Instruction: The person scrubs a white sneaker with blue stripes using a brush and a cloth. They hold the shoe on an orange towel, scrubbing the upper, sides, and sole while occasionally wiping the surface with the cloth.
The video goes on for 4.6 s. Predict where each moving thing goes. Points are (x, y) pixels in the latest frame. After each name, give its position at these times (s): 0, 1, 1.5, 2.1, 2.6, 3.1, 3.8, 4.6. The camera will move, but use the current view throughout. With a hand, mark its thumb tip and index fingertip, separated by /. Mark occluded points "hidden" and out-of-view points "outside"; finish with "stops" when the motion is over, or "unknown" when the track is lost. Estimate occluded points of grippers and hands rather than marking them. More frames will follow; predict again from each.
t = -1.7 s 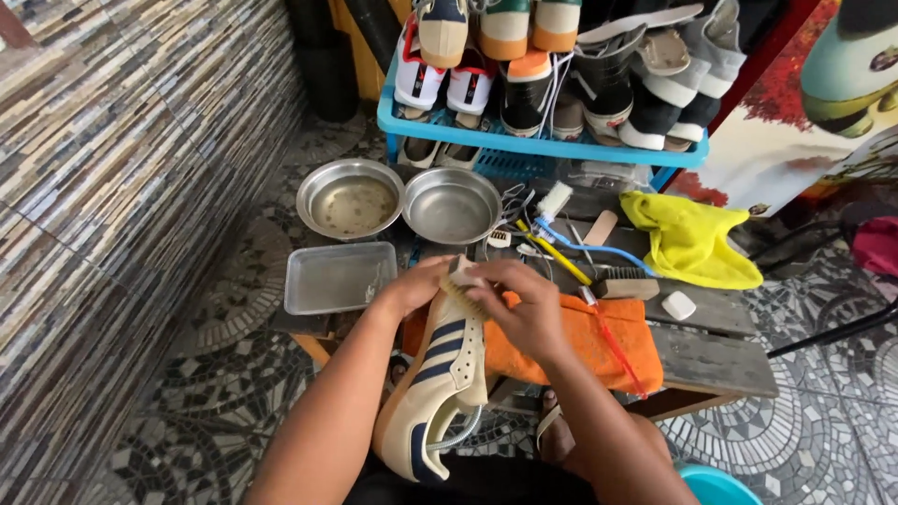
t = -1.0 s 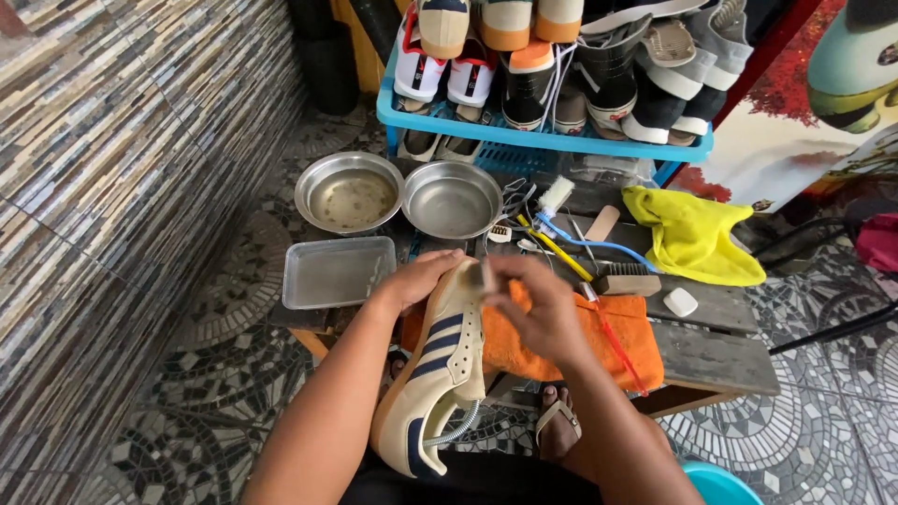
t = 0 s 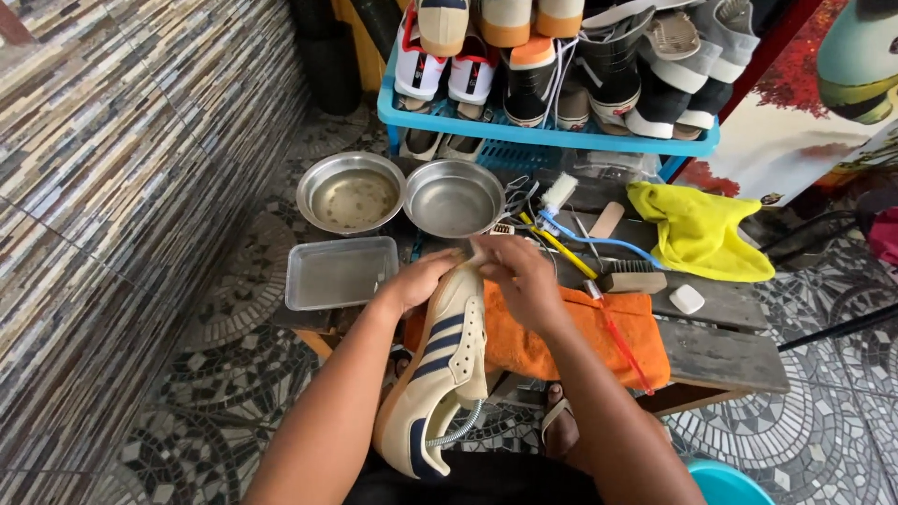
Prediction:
wooden brush with pale bristles: (474, 258) (488, 267) (494, 267) (485, 268) (499, 254) (505, 264) (483, 260) (497, 276)
left hand: (464, 255)/(463, 247) (459, 254)/(475, 247) (459, 254)/(477, 246) (461, 256)/(474, 247) (458, 254)/(477, 249) (452, 256)/(464, 258) (450, 248)/(470, 240) (441, 246)/(470, 236)
right hand: (478, 266)/(479, 243) (499, 270)/(502, 261) (504, 266)/(507, 261) (477, 259)/(481, 243) (502, 244)/(505, 230) (503, 279)/(509, 259) (485, 265)/(493, 259) (495, 288)/(509, 269)

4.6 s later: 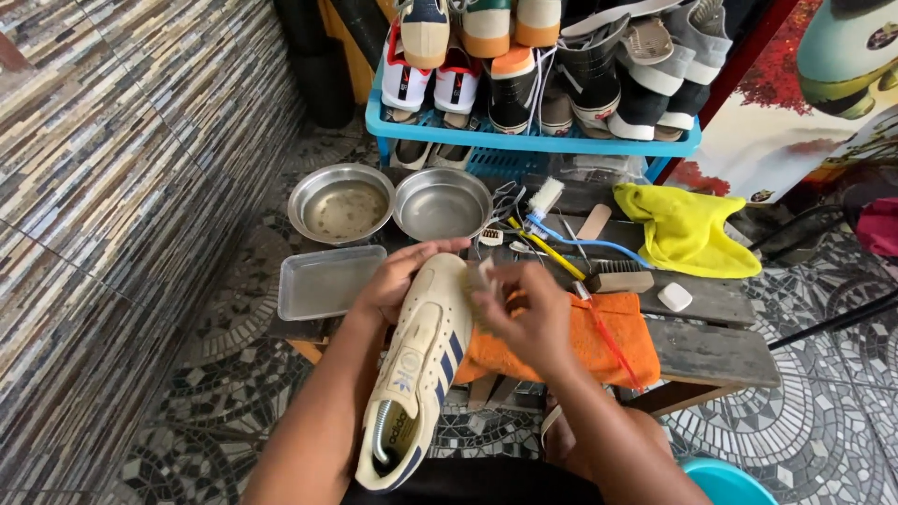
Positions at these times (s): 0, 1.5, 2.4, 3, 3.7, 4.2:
white sneaker with blue stripes: (417, 368) (458, 325) (526, 282) (485, 325) (494, 322) (516, 314)
wooden brush with pale bristles: (484, 279) (573, 200) (581, 211) stops
left hand: (429, 252)/(458, 242) (409, 211)/(429, 217) (396, 217)/(421, 229) (496, 305)/(496, 288) (506, 315)/(509, 295) (520, 307)/(514, 304)
right hand: (482, 291)/(496, 272) (546, 216)/(563, 219) (567, 277)/(565, 251) (520, 300)/(515, 278) (602, 279)/(600, 261) (662, 314)/(693, 299)

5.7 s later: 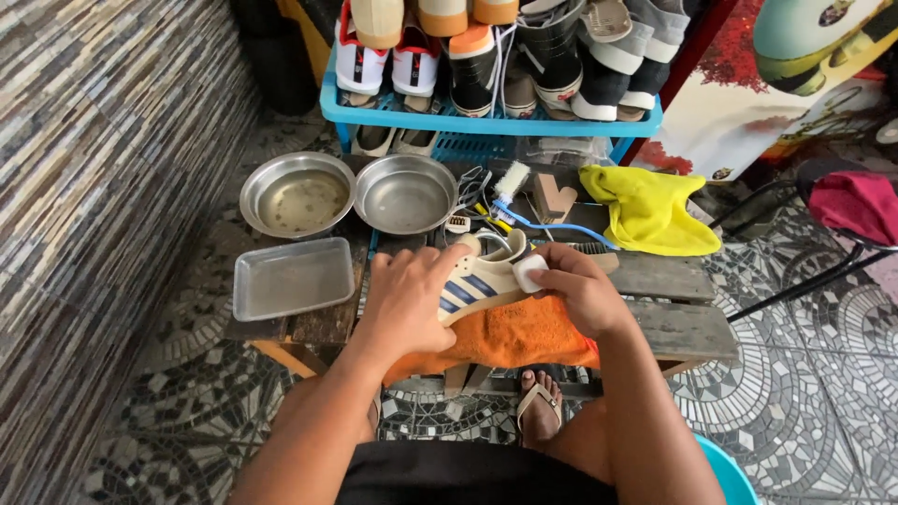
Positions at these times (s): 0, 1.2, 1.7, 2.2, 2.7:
white sneaker with blue stripes: (463, 288) (422, 306) (441, 286) (443, 304) (427, 303)
small white sponge block: (530, 272) (488, 331) (513, 309) (498, 288) (507, 269)
left hand: (441, 336)/(467, 249) (360, 359)/(355, 304) (465, 305)/(403, 267) (468, 364)/(418, 319) (463, 363)/(418, 305)
right hand: (533, 275)/(523, 267) (493, 333)/(502, 326) (510, 307)/(506, 308) (500, 290)/(491, 281) (513, 271)/(507, 260)

